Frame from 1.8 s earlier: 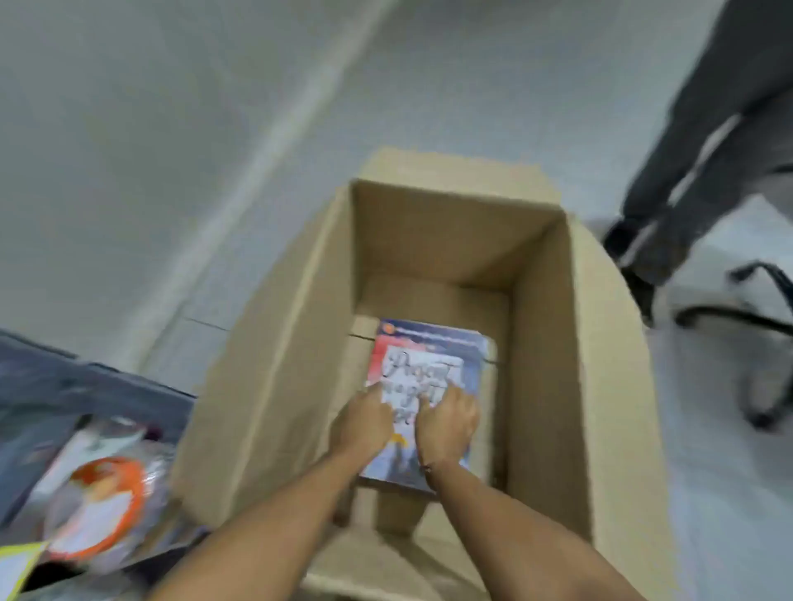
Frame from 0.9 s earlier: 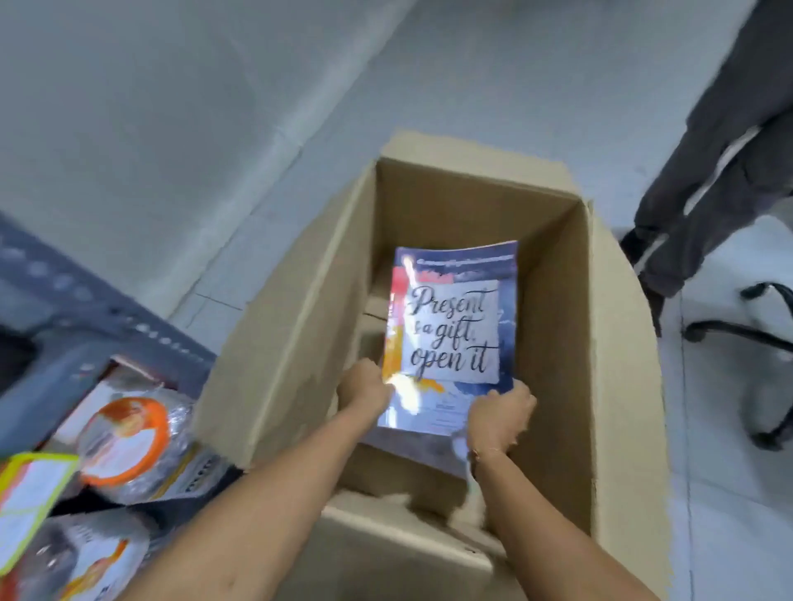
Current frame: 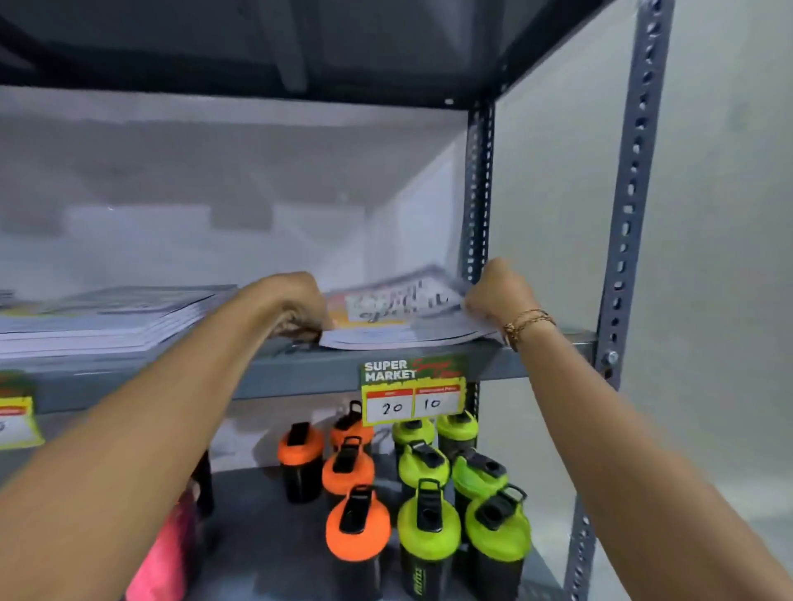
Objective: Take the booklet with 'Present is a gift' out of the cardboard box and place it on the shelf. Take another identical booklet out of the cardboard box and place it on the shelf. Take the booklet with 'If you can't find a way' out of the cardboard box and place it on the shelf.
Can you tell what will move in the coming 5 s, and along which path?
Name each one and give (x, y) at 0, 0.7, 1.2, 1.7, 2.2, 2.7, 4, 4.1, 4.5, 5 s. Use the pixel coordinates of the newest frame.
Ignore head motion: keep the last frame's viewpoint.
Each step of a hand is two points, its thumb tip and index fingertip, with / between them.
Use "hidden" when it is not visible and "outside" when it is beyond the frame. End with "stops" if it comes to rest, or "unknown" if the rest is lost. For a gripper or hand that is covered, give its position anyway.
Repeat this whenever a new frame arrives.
'Present is a gift' booklet: (396, 312) hidden hidden hidden hidden (409, 344) stops
'Present is a gift' booklet: outside outside outside outside (459, 251) (407, 313) hidden hidden (410, 332) (410, 332)
'If you can't find a way' booklet: hidden hidden hidden outside hidden hidden outside outside outside (397, 262)
left hand: (326, 329)/(316, 333) outside outside outside (380, 296)/(369, 312) (338, 308)/(329, 314) outside outside (603, 596)/(591, 528) (337, 289)/(322, 296)
right hand: (480, 295)/(481, 292) outside outside outside (564, 286)/(567, 269) (489, 288)/(489, 283) outside outside outside (499, 263)/(489, 266)

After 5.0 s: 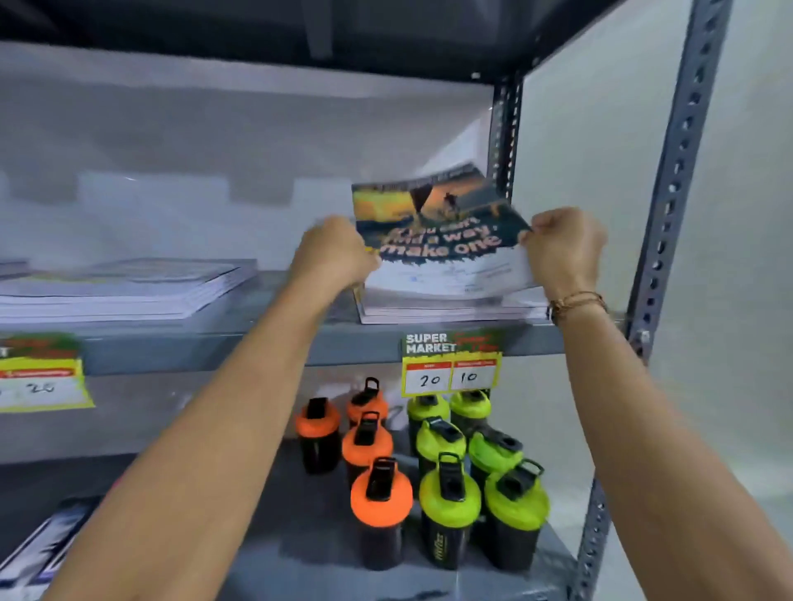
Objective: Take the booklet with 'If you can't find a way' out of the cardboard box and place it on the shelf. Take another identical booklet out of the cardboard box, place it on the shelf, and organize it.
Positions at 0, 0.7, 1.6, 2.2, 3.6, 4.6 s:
'If you can't find a way' booklet: outside outside outside (626, 241) (448, 275) (452, 275)
left hand: (373, 263)/(356, 270) outside outside (441, 360)/(465, 313) (406, 286)/(395, 288) (391, 295)/(374, 277)
right hand: (534, 241)/(525, 244) outside outside (665, 350)/(695, 324) (499, 296)/(501, 301) (527, 301)/(522, 284)

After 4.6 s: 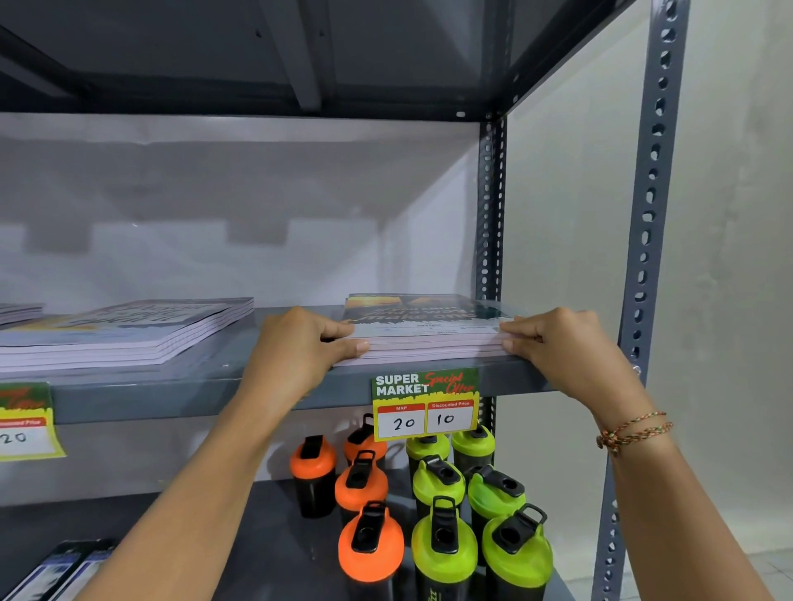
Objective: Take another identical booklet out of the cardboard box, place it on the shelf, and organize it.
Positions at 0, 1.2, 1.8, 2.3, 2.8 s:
right hand: (507, 336)/(502, 318) (500, 339)/(503, 322) (480, 342)/(483, 326) (492, 338)/(484, 326) (494, 337)/(488, 324)

